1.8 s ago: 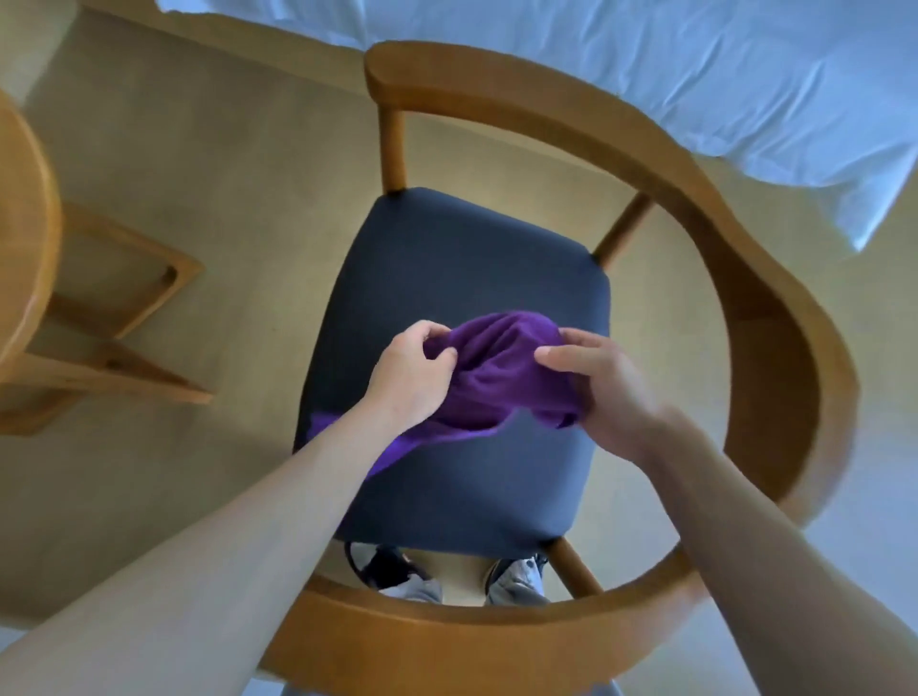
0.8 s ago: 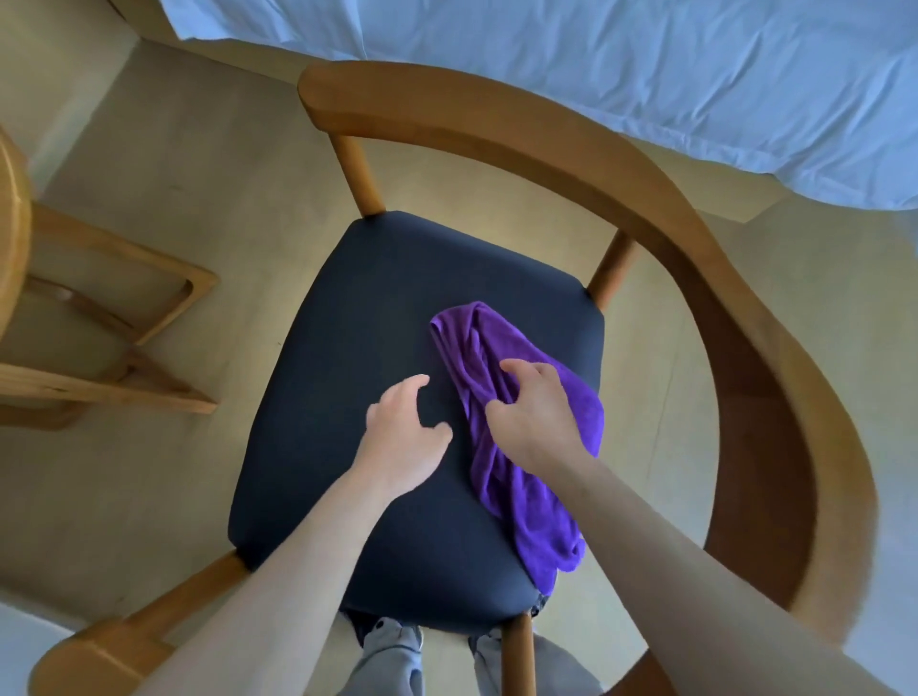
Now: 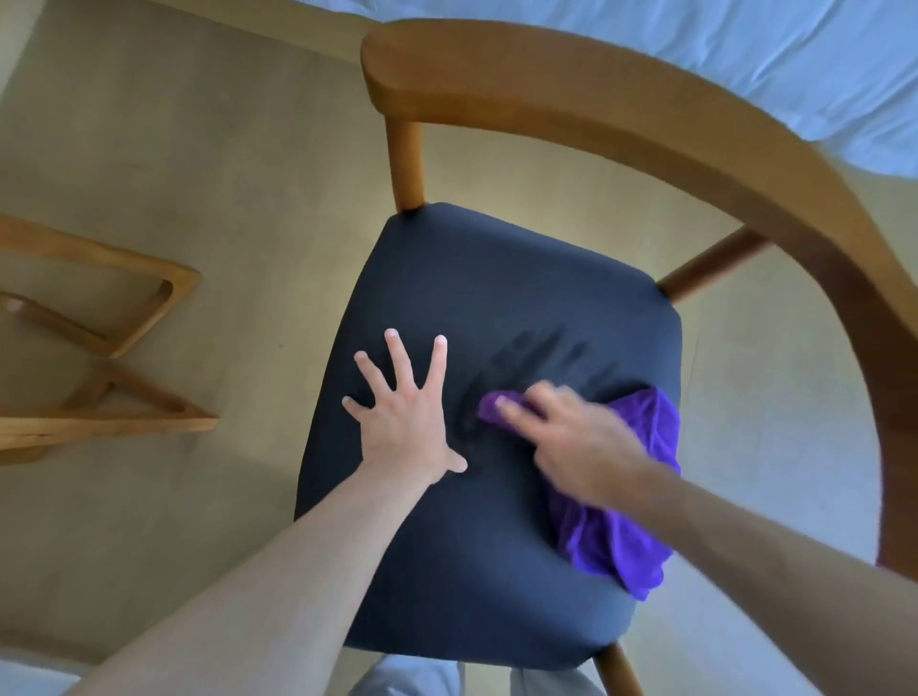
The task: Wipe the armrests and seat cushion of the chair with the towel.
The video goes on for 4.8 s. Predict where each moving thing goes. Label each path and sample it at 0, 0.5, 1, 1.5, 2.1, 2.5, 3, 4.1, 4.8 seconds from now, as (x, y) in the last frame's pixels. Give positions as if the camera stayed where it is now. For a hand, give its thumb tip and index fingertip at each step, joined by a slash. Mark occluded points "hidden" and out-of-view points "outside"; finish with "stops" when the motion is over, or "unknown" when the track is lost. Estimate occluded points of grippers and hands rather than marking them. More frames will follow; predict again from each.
purple towel: (610, 488) (592, 464) (574, 385) (534, 406) (472, 357) (476, 368) (483, 358) (469, 356) (468, 320)
left hand: (466, 462)/(437, 335) (465, 451)/(436, 333) (469, 460)/(437, 332) (468, 462)/(438, 334) (467, 462)/(427, 366) (466, 456)/(413, 339) (462, 456)/(436, 343) (445, 448)/(438, 363) (434, 443)/(436, 345)
right hand: (545, 446)/(509, 397) (474, 471)/(461, 412) (549, 286)/(556, 211) (504, 375)/(500, 397) (471, 317)/(458, 280) (411, 314)/(402, 266) (411, 258)/(388, 239) (367, 314)/(341, 306) (421, 226)/(399, 204)

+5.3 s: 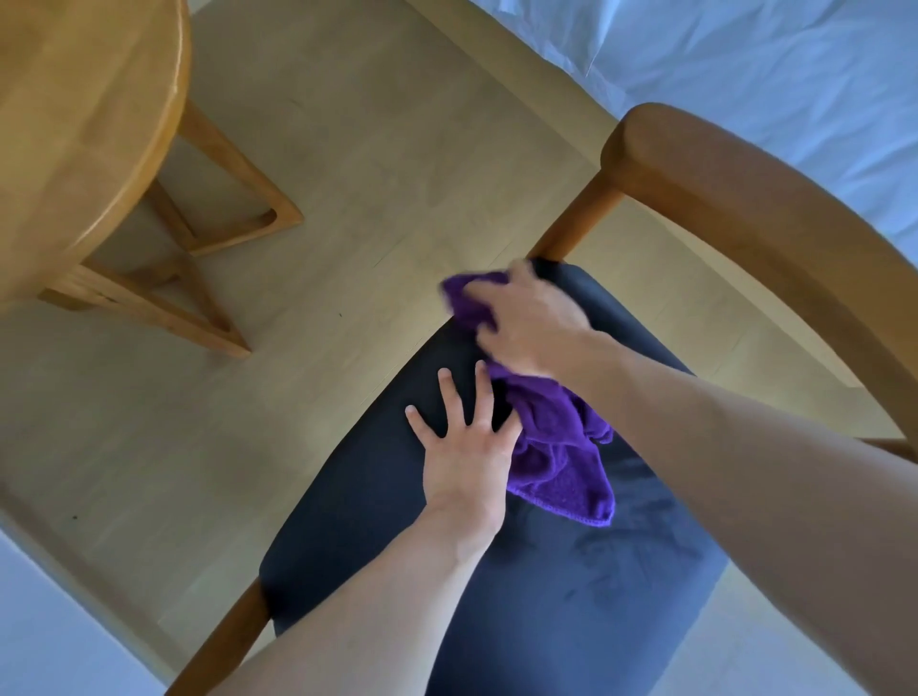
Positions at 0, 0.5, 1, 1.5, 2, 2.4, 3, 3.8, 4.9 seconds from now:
purple towel: (545, 413) (549, 400) (547, 418) (523, 467) (531, 477) (499, 616) (490, 620) (485, 456) (410, 545)
left hand: (473, 495)/(510, 408) (479, 518)/(506, 393) (488, 517)/(470, 396) (454, 531)/(401, 453) (410, 562)/(387, 474) (374, 606)/(363, 577) outside outside/(286, 636) outside
right hand: (482, 315)/(473, 282) (523, 295)/(520, 249) (526, 318)/(518, 270) (469, 392)/(441, 339) (498, 411)/(477, 352) (438, 576)/(404, 513) (403, 570)/(364, 512) (459, 356)/(465, 331) (314, 608)/(302, 575)

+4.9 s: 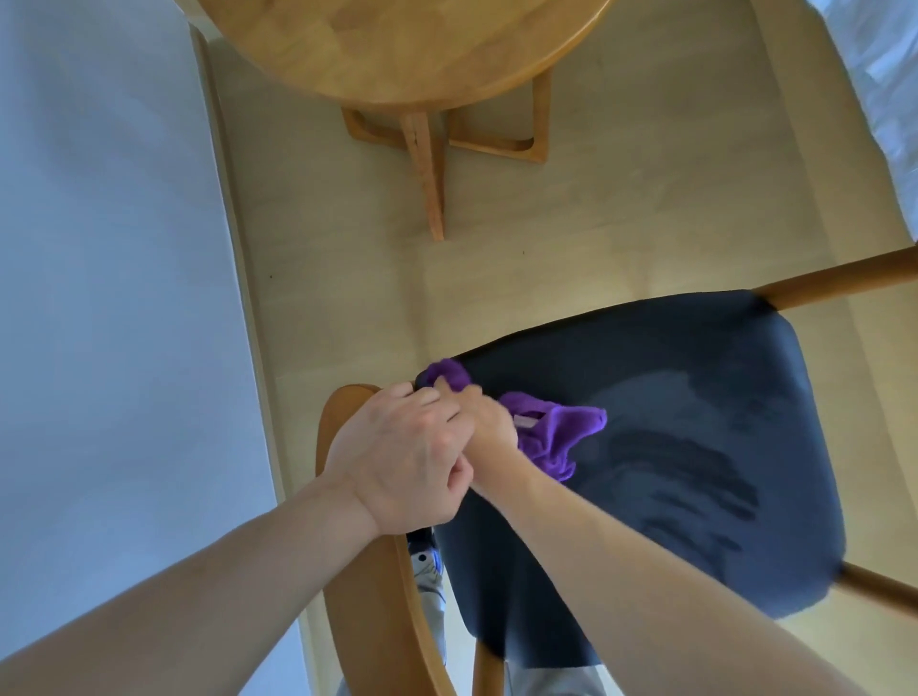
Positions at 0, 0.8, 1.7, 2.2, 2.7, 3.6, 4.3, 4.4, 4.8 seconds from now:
purple towel: (534, 426) (550, 462) (549, 530) (496, 462) (522, 483) (599, 560) (600, 551) (582, 509) (623, 587)
left hand: (460, 449)/(452, 451) (429, 418)/(424, 399) (436, 615)/(385, 545) (427, 628)/(379, 536) (429, 628)/(384, 533) (431, 623)/(381, 535) (425, 627)/(380, 532) stops
right hand: (451, 417)/(450, 394) (461, 489)/(452, 449) (480, 553)/(466, 498) (424, 412)/(423, 379) (449, 455)/(414, 419) (541, 642)/(503, 610) (527, 506)/(497, 461) (533, 444)/(528, 393) (532, 559)/(487, 522)

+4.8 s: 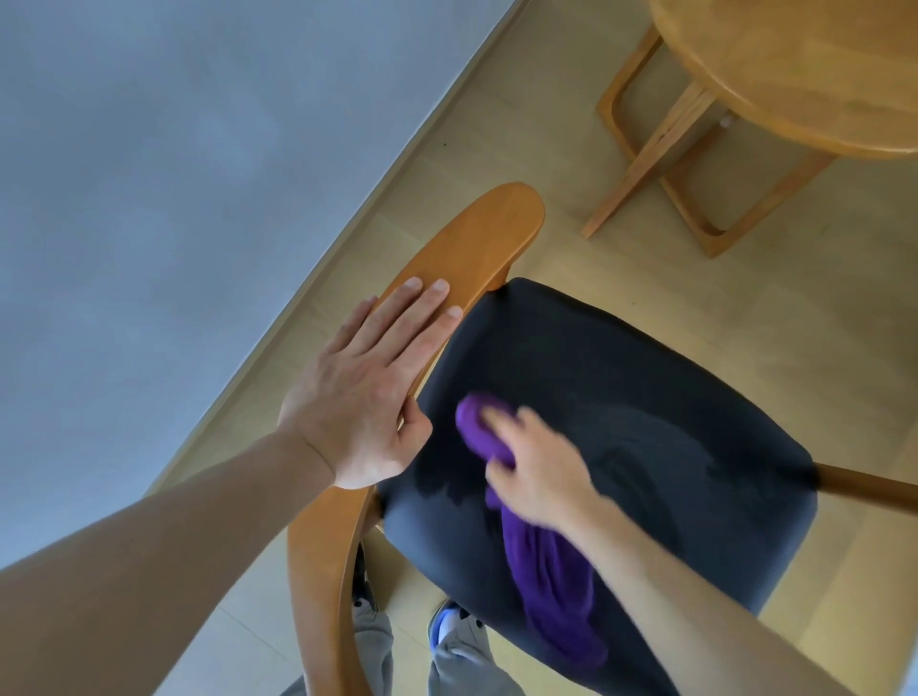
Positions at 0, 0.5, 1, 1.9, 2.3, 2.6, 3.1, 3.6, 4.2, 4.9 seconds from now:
purple towel: (538, 538) (516, 449) (486, 430) (513, 556) (499, 547) (547, 607) (539, 593) (524, 586) (528, 590) (508, 577)
left hand: (419, 392)/(450, 306) (420, 396)/(448, 307) (416, 381)/(449, 306) (411, 401)/(426, 321) (341, 644)/(310, 559) (363, 681)/(313, 597) (362, 663)/(309, 580) (355, 664)/(306, 587) (362, 647)/(297, 587) (350, 671)/(293, 587)
right hand: (489, 460)/(478, 409) (407, 427)/(412, 403) (467, 325)/(476, 321) (424, 599)/(411, 569) (403, 522)/(392, 484) (477, 653)/(457, 627) (451, 577)/(417, 544) (429, 537)/(396, 492) (432, 606)/(418, 587) (392, 537)/(382, 520)

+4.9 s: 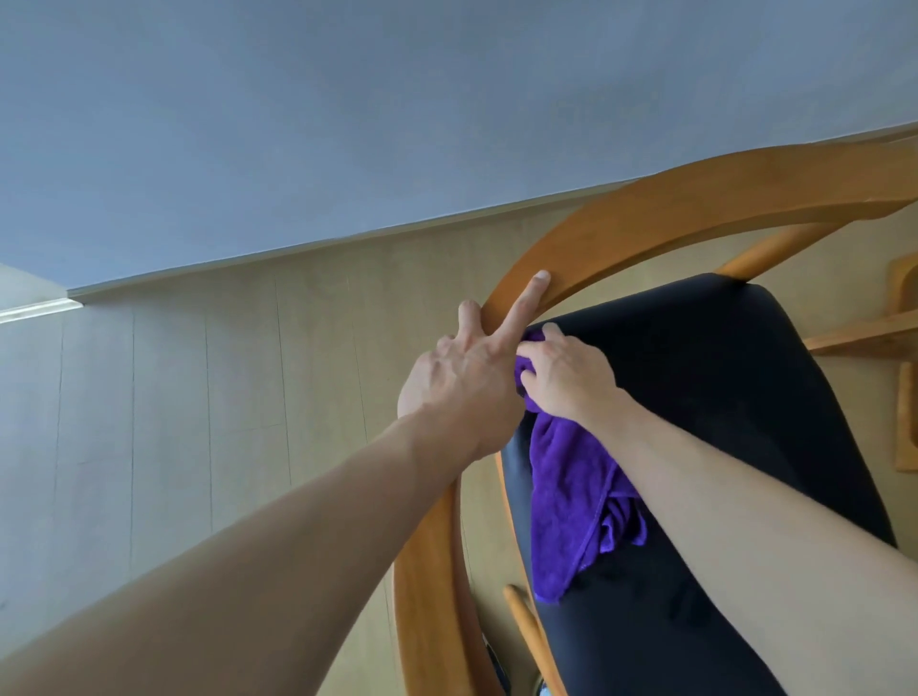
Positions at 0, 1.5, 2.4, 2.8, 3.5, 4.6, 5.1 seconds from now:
purple towel: (574, 474) (604, 504) (609, 610) (623, 672) (608, 680) outside outside
left hand: (488, 370)/(537, 261) (492, 368)/(543, 265) (496, 365)/(544, 264) (469, 506)/(461, 393) (471, 607)/(464, 515) outside outside
right hand: (516, 365)/(515, 351) (588, 402)/(598, 350) (553, 512)/(536, 465) (573, 605)/(539, 560) (533, 584)/(520, 540) (607, 647)/(557, 592) outside/(599, 679)

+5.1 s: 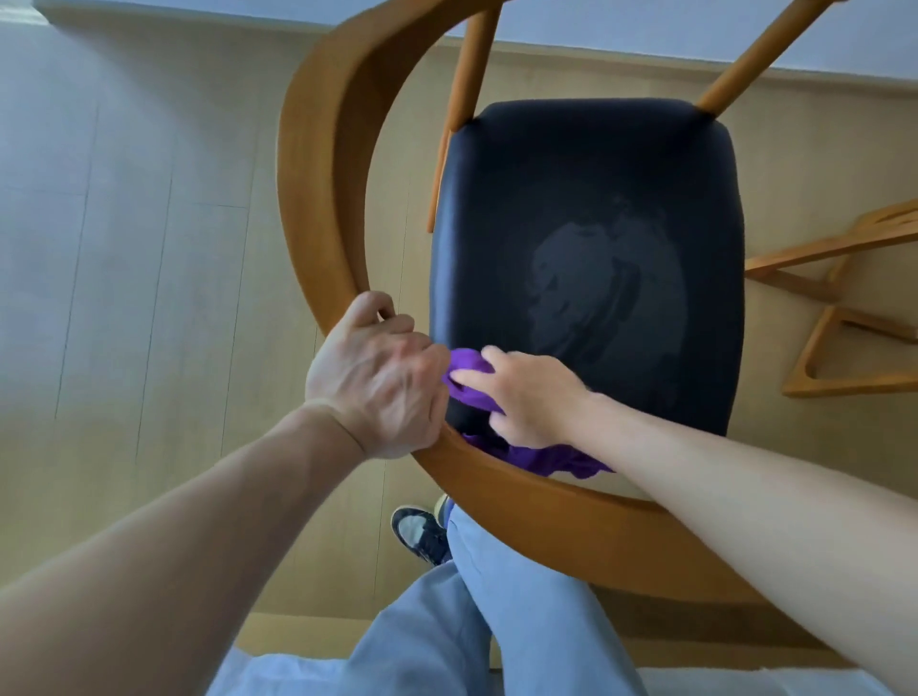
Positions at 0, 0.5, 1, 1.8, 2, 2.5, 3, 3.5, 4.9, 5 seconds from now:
purple towel: (528, 438) (530, 436) (538, 430) (580, 412) (614, 438) (604, 356) (596, 389) (583, 388) (655, 366) (640, 331)
left hand: (436, 350)/(405, 385) (424, 356)/(402, 381) (421, 359)/(405, 383) (499, 440)/(479, 460) (506, 434)/(482, 457) (515, 432)/(489, 451) (516, 430)/(487, 450) (510, 429)/(484, 452) (508, 434)/(485, 453) (507, 436)/(484, 456)
right hand: (496, 408)/(463, 376) (467, 380)/(466, 378) (520, 436)/(491, 430) (534, 445)/(486, 412) (597, 423)/(558, 425) (564, 384)/(515, 362) (565, 371)/(521, 340) (525, 381)/(483, 348) (624, 293)/(597, 249) (661, 249)/(670, 205)

